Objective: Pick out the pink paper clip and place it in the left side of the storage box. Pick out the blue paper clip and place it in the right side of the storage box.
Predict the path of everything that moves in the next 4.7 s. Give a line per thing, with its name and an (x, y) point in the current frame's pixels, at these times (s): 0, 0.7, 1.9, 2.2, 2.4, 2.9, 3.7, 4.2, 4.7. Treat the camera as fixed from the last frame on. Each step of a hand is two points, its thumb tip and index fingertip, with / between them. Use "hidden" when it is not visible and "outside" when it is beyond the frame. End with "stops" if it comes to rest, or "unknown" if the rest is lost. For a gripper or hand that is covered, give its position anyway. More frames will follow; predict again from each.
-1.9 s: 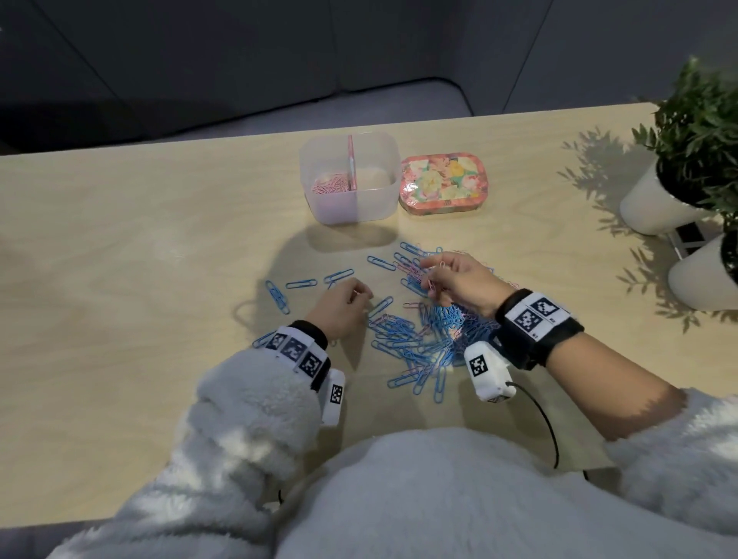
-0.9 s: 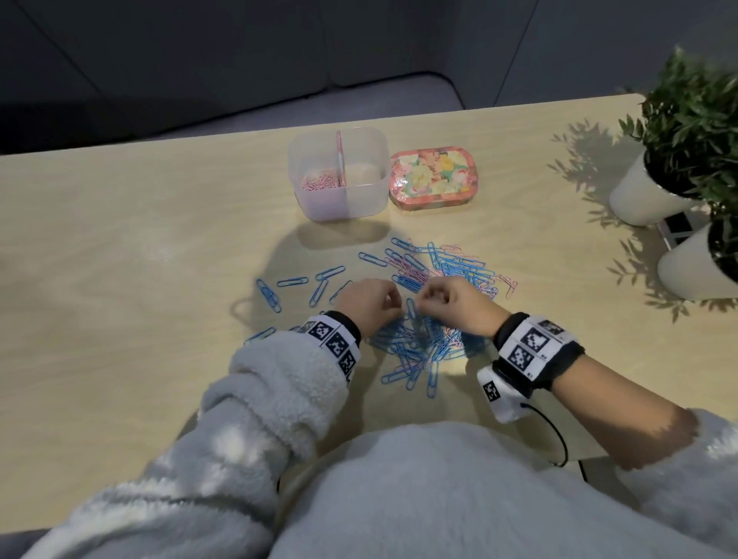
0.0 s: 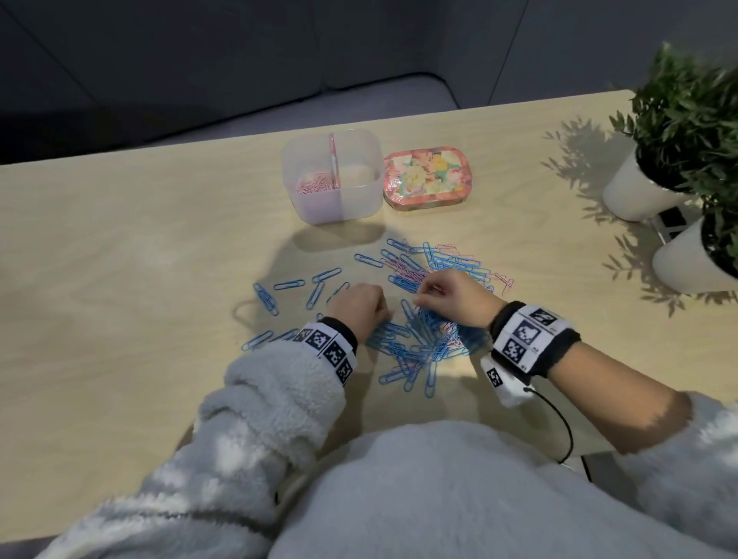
left hand: (390, 306)/(378, 307) (316, 169)/(319, 176) (375, 293)/(375, 267) (370, 286)/(363, 272) (384, 290)/(384, 284) (379, 266)/(384, 263) (381, 245)/(375, 262) (393, 268)/(392, 265) (370, 252)/(372, 259)
right hand: (415, 298)/(418, 306) (417, 302)/(420, 302) (354, 144)/(340, 156) (421, 265)/(416, 272) (417, 292)/(405, 291) (411, 273)/(415, 273) (449, 257)/(437, 259) (418, 278)/(419, 279) (447, 263)/(440, 264)

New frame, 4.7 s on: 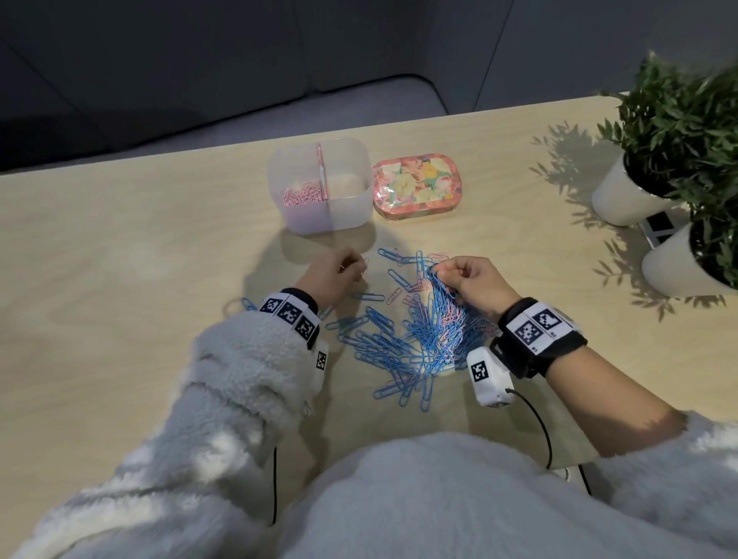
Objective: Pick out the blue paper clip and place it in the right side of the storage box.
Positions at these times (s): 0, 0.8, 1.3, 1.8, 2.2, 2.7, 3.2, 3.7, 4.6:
left hand: (361, 264)/(363, 271) (390, 293)/(387, 290) (387, 267)/(391, 279) (405, 282)/(411, 282) (404, 301)/(404, 295) (388, 279)/(378, 291) (374, 260)/(387, 261) (393, 242)/(388, 239) (342, 272)/(339, 272)
right hand: (439, 273)/(432, 274) (478, 274)/(459, 264) (419, 308)/(429, 312) (454, 312)/(454, 313) (416, 282)/(409, 279) (435, 264)/(436, 270) (400, 250)/(408, 258) (431, 258)/(427, 255) (342, 178)/(336, 174)

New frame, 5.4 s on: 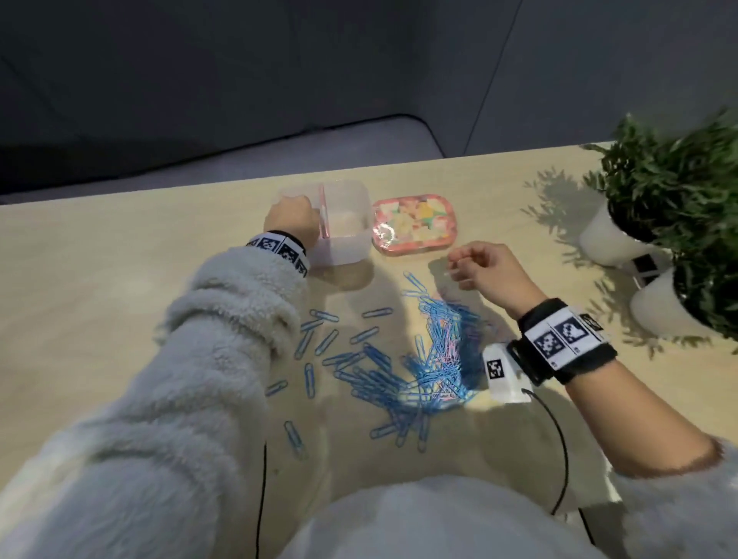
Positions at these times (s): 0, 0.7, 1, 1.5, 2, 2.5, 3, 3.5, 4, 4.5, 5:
pink paper clip: (441, 295) (441, 295) (441, 295) (441, 295) (455, 300) (462, 293) hidden hidden hidden hidden hidden
left hand: (310, 212)/(303, 221) (414, 343)/(417, 319) (435, 314)/(439, 297) (426, 304)/(425, 300) (440, 292)/(442, 286) (409, 289)/(412, 287) (427, 295)/(431, 289) (428, 288)/(432, 285) (405, 287)/(394, 303) (374, 336)/(370, 334) (381, 327)/(376, 325)
right hand: (463, 265)/(447, 263) (492, 334)/(475, 330) (492, 337)/(479, 324) (493, 312)/(485, 309) (456, 306)/(460, 300) (463, 298)/(461, 303) (486, 281)/(490, 292) (457, 298)/(470, 308) (450, 320)/(457, 328) (456, 310)/(459, 315) (402, 328)/(410, 325)

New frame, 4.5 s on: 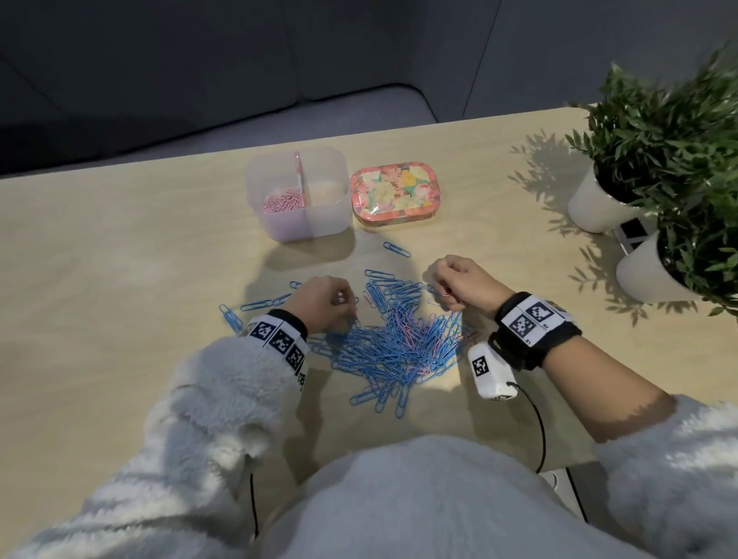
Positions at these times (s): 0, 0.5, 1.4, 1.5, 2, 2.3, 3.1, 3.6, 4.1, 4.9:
left hand: (354, 306)/(350, 304) (361, 297)/(357, 296) (342, 293)/(350, 296) (349, 299)/(352, 301) (342, 309)/(338, 308) (342, 319)/(340, 320) (337, 325)/(337, 319) (315, 286)/(310, 287) (266, 190)/(269, 192) (395, 338)/(404, 333)
right hand: (436, 279)/(438, 284) (382, 298)/(390, 295) (410, 273)/(413, 281) (416, 270)/(413, 273) (401, 289)/(404, 292) (405, 286)/(407, 287) (399, 287)/(410, 297) (300, 177)/(303, 178) (267, 131)/(262, 162) (469, 326)/(460, 323)

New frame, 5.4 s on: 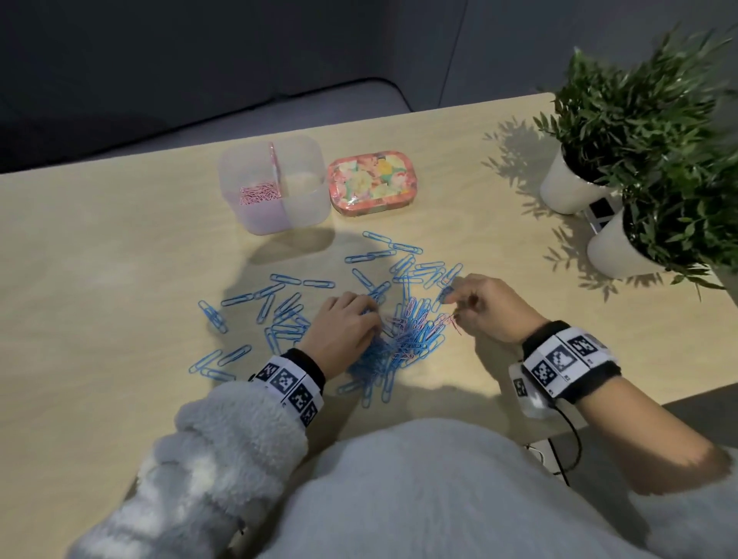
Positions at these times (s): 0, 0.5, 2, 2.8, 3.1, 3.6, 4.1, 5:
small bunch of pink paper clips: hidden hidden (424, 311) (429, 314) (429, 302) (480, 300) hidden hidden
left hand: (372, 334)/(371, 341) (415, 298)/(402, 300) (383, 304)/(380, 299) (381, 298)/(372, 292) (385, 286)/(382, 288) (406, 284)/(400, 297) (391, 309)/(391, 308) (420, 281)/(412, 283)
right hand: (464, 314)/(446, 305) (465, 317)/(463, 320) (417, 295)/(426, 313) (429, 319)/(432, 314) (428, 307)/(437, 311) (473, 292)/(461, 286) (448, 321)/(454, 321) (442, 288)/(442, 288)

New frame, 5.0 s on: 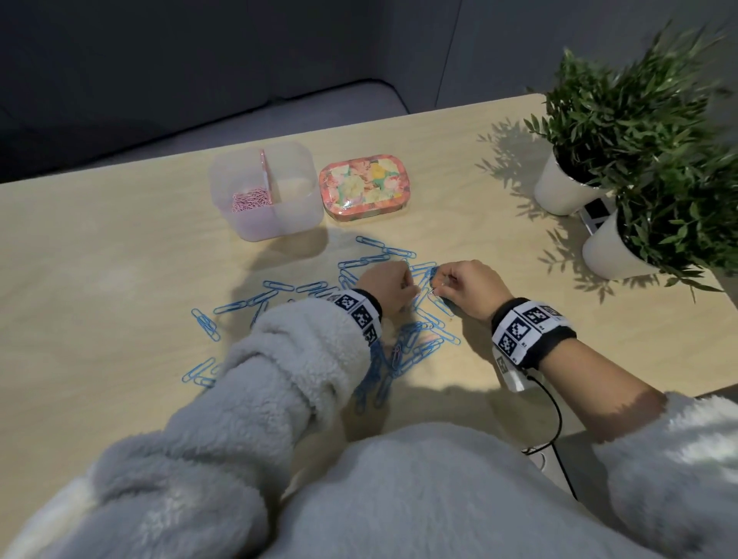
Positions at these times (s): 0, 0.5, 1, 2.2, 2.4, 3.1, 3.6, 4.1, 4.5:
small bunch of pink paper clips: hidden (399, 216) (242, 179) hidden hidden hidden hidden hidden hidden
pink paper clip: hidden hidden hidden hidden (327, 320) hidden hidden hidden (416, 306)
left hand: (414, 286)/(406, 287) (369, 281)/(367, 285) (219, 259)/(230, 260) (327, 332)/(317, 315) (308, 338)/(301, 325) (327, 319)/(326, 312) (317, 296)/(325, 305) (329, 338)/(328, 336) (362, 318)/(359, 312)
right hand: (436, 292)/(436, 292) (402, 221)/(401, 224) (244, 166)/(235, 165) (353, 319)/(349, 314) (387, 316)/(382, 317) (361, 311)/(358, 311) (354, 333)/(367, 328) (391, 293)/(390, 301) (411, 289)/(402, 297)

